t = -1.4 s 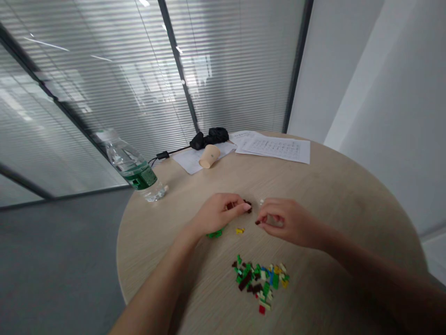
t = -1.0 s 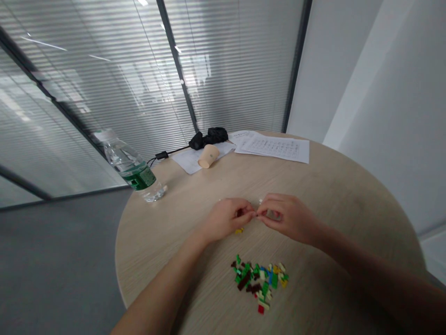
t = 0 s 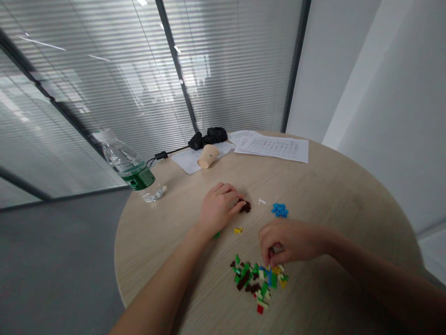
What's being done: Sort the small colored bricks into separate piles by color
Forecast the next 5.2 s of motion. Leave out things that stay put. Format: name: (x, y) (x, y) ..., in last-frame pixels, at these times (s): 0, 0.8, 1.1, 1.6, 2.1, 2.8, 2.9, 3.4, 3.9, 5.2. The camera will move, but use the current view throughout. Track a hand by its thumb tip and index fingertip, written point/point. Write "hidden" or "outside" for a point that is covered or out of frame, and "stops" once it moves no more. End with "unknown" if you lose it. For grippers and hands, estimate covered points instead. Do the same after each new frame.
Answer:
small cream brick: (269, 267) (248, 206) (224, 204) hidden hidden hidden hidden hidden hidden hidden
small yellow brick: (275, 270) (275, 270) (275, 270) (274, 270) (257, 220) (239, 219) (239, 226) (239, 229) hidden hidden
cream brick: hidden hidden hidden hidden (261, 274) (261, 274) (261, 274) (260, 272) (263, 264) (238, 199)
left hand: (244, 203)/(244, 200) (245, 206)/(243, 209) (224, 197)/(223, 200) (224, 199)/(223, 202) (256, 217)/(253, 223) (236, 219)/(238, 223) (234, 222)/(236, 226) (237, 218)/(236, 223) (249, 227)/(246, 232) (236, 202)/(234, 204)
right hand: (270, 266)/(268, 269) (259, 214)/(256, 217) (276, 265)/(274, 265) (276, 272)/(274, 272) (258, 219)/(260, 222) (259, 240)/(259, 244) (261, 254)/(259, 259) (261, 279)/(260, 277) (262, 267)/(260, 265) (258, 220)/(254, 220)

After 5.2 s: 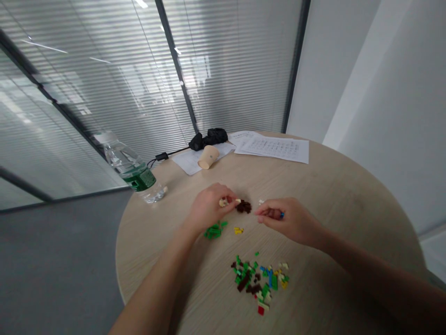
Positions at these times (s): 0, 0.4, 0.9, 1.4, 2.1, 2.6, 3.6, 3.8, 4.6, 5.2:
cream brick: (238, 200) (220, 203) hidden hidden hidden hidden hidden hidden hidden hidden
small green brick: (256, 253) (257, 253) (253, 221) (242, 218) (221, 218) hidden hidden hidden hidden hidden
small green brick: hidden hidden hidden hidden hidden hidden (257, 214) (256, 217) (217, 223) hidden
small green brick: hidden hidden hidden hidden hidden hidden hidden hidden (253, 266) (257, 226)
left hand: (237, 203)/(235, 204) (218, 201)/(216, 203) (251, 217)/(248, 222) (237, 218)/(241, 221) (218, 217)/(223, 219) (225, 229)/(224, 234) (256, 212)/(254, 218) (255, 215)/(252, 221) (217, 228)/(212, 227) (249, 212)/(243, 221)
right hand: (258, 221)/(255, 221) (262, 256)/(257, 255) (255, 229)/(256, 233) (260, 216)/(253, 219) (260, 219)/(254, 223) (256, 237)/(252, 242) (259, 214)/(257, 215) (257, 216)/(256, 217) (255, 267)/(252, 267) (258, 228)/(258, 229)

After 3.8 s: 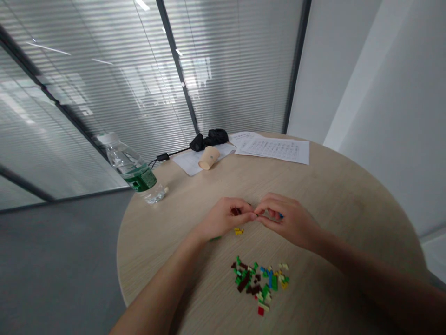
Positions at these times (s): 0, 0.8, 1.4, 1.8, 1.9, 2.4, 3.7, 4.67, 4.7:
small green brick: (256, 218) (217, 224) hidden hidden hidden hidden hidden hidden hidden
small green brick: hidden (253, 267) (258, 227) (256, 221) (255, 220) (217, 225) hidden hidden hidden
small green brick: hidden hidden hidden hidden hidden hidden (259, 231) (228, 204) (228, 204)
left hand: (255, 216)/(253, 222) (217, 228)/(213, 228) (249, 213)/(243, 222) (257, 223)/(254, 229) (257, 223)/(254, 228) (215, 222)/(217, 224) (252, 224)/(254, 226) (230, 198)/(227, 203) (230, 198)/(227, 203)
right hand: (258, 217)/(257, 218) (255, 267)/(252, 268) (259, 228)/(258, 230) (259, 222)/(258, 223) (258, 222)/(258, 223) (255, 247)/(254, 250) (260, 230)/(262, 232) (263, 208)/(261, 212) (263, 208)/(262, 212)

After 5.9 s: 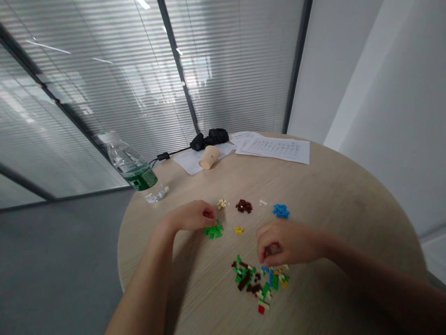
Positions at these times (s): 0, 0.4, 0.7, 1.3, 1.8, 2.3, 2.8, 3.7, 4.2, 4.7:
small blue brick: (264, 269) (263, 267) (261, 258) (270, 217) (277, 207) (276, 207) hidden hidden hidden hidden
small blue brick: hidden hidden (267, 268) (267, 268) (267, 268) (267, 268) (264, 253) (276, 209) hidden hidden
brown brick: hidden hidden hidden hidden (249, 267) (249, 267) (249, 267) (248, 265) (250, 262) (245, 206)
left hand: (215, 224)/(212, 228) (217, 215)/(207, 222) (228, 215)/(222, 220) (243, 222)/(236, 228) (252, 244)/(253, 243) (243, 225)/(243, 229) (245, 229)/(248, 232) (241, 267)/(249, 267) (243, 262)/(249, 263) (244, 209)/(244, 212)
right hand: (264, 266)/(263, 268) (263, 266)/(263, 269) (263, 257)/(264, 262) (274, 219)/(275, 223) (280, 205)/(281, 210) (266, 270)/(267, 267) (265, 252)/(269, 252) (277, 207)/(280, 211) (271, 214)/(275, 217) (270, 214)/(273, 218)

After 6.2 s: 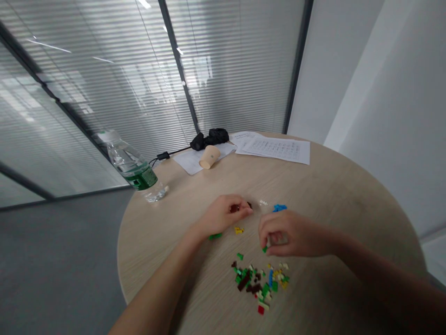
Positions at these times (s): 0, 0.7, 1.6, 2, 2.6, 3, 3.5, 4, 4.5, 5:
green brick: (266, 248) (262, 219) (215, 226) (216, 230) hidden hidden hidden hidden hidden hidden
tiny cream brick: hidden hidden (270, 266) (268, 265) (264, 261) (256, 219) (240, 226) hidden hidden hidden
small green brick: (240, 256) (240, 256) (240, 256) (240, 256) (240, 256) (240, 256) (240, 256) (242, 259) (250, 222) (252, 221)
left hand: (251, 211)/(248, 217) (262, 223)/(260, 229) (214, 223)/(207, 228) (218, 224)/(207, 228) (241, 226)/(238, 231) (259, 223)/(255, 228) (235, 224)/(235, 228) (239, 231)/(237, 232) (252, 215)/(249, 226) (251, 225)/(249, 227)
right hand: (266, 253)/(265, 251) (261, 221)/(259, 218) (262, 242)/(261, 244) (270, 264)/(268, 269) (265, 260)/(267, 264) (258, 218)/(257, 221) (252, 253)/(244, 256) (248, 261)/(242, 266) (254, 224)/(251, 228) (253, 223)/(254, 222)

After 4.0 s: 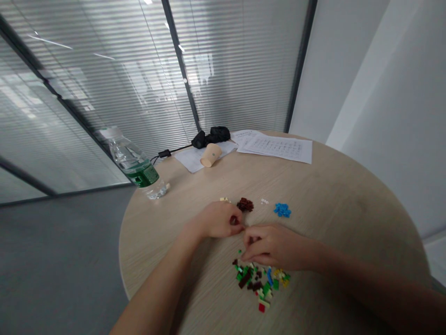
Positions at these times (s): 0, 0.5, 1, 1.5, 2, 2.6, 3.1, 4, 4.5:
small green brick: (242, 257) (252, 220) (253, 219) (220, 224) (218, 224) hidden hidden hidden hidden
tiny green brick: (240, 250) (240, 250) (240, 250) (239, 251) (248, 236) (232, 220) (221, 224) hidden hidden
small cream brick: hidden hidden hidden hidden hidden hidden (250, 263) (250, 235) (254, 216)
left hand: (240, 229)/(238, 230) (253, 213)/(251, 224) (253, 223)/(251, 225) (217, 225)/(217, 224) (229, 211)/(225, 216) (231, 220)/(229, 224) (216, 222)/(211, 225) (234, 215)/(232, 220) (253, 214)/(250, 221)
right hand: (249, 259)/(242, 264) (255, 222)/(252, 226) (255, 221)/(255, 220) (247, 252)/(240, 256) (250, 236)/(249, 239) (256, 220)/(253, 224) (254, 261)/(250, 266) (253, 233)/(253, 237) (259, 213)/(255, 216)

